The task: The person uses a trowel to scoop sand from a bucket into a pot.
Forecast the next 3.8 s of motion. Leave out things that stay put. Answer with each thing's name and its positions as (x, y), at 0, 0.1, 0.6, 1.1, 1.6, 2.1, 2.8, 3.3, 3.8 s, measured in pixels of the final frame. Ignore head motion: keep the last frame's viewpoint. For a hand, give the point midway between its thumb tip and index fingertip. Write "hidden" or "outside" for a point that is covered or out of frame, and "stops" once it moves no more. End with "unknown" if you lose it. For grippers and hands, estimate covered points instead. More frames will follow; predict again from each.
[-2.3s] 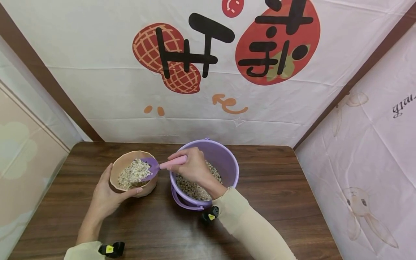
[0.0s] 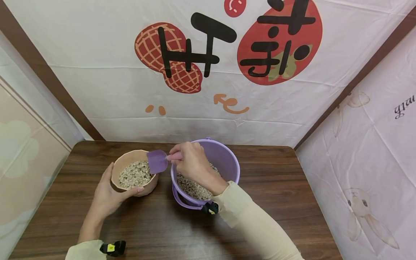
purple trowel with pink handle: (165, 159) (165, 158) (174, 152) (192, 153) (214, 159) (226, 164) stops
right hand: (162, 156) (163, 156) (173, 154) (194, 155) (216, 162) (229, 167) stops

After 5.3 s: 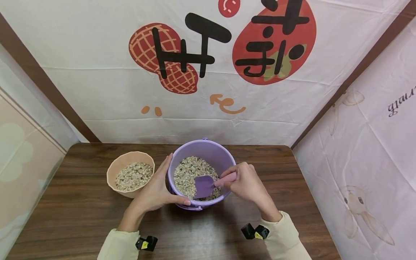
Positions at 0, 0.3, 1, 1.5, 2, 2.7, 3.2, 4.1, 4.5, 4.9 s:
purple trowel with pink handle: (214, 183) (211, 181) (203, 173) (205, 170) (220, 168) (224, 169) (224, 169) (222, 169) (206, 162) (181, 156)
right hand: (213, 181) (207, 179) (203, 173) (208, 172) (224, 170) (227, 172) (227, 172) (226, 171) (210, 164) (186, 158)

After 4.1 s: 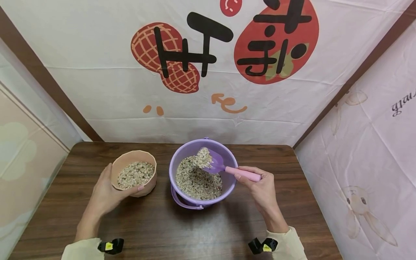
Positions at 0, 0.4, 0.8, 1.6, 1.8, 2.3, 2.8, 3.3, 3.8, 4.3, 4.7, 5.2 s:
purple trowel with pink handle: (224, 168) (207, 161) (183, 155) (159, 159) (157, 160) (157, 160) (162, 159) (166, 159) (166, 161) (171, 158) (182, 157) (202, 161)
right hand: (228, 170) (212, 164) (187, 157) (161, 158) (157, 159) (155, 157) (157, 157) (161, 158) (162, 161) (170, 158) (183, 159) (205, 164)

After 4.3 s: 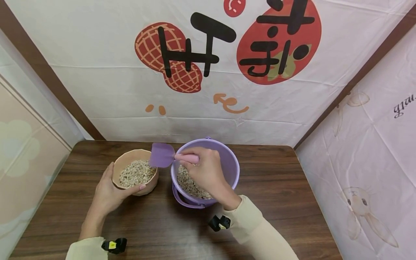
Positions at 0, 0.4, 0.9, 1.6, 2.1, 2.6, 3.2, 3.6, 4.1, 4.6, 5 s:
purple trowel with pink handle: (174, 157) (185, 156) (204, 160) (224, 165) (226, 168) (225, 168) (225, 168) (225, 169) (228, 173) (227, 179) (224, 176)
right hand: (172, 157) (186, 158) (206, 164) (227, 168) (228, 171) (228, 171) (228, 171) (228, 172) (228, 175) (224, 178) (219, 175)

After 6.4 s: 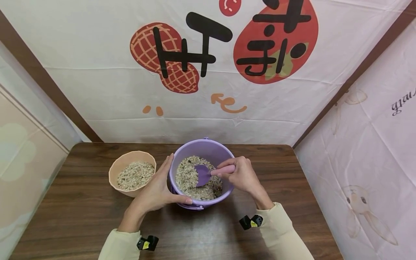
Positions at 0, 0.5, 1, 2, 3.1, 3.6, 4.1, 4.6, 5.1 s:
purple trowel with pink handle: (211, 173) (209, 175) (207, 173) (224, 169) (224, 171) (224, 171) (222, 172) (208, 162) (182, 155)
right hand: (209, 171) (207, 174) (208, 172) (228, 170) (228, 172) (228, 173) (226, 173) (213, 163) (186, 156)

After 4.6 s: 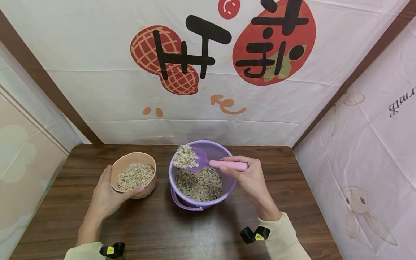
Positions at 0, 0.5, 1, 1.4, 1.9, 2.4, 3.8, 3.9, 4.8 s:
purple trowel with pink handle: (208, 162) (182, 156) (160, 159) (152, 161) (150, 167) (156, 165) (180, 153) (184, 153) (220, 166)
right hand: (212, 164) (186, 157) (161, 157) (150, 158) (148, 163) (153, 161) (180, 155) (185, 155) (222, 168)

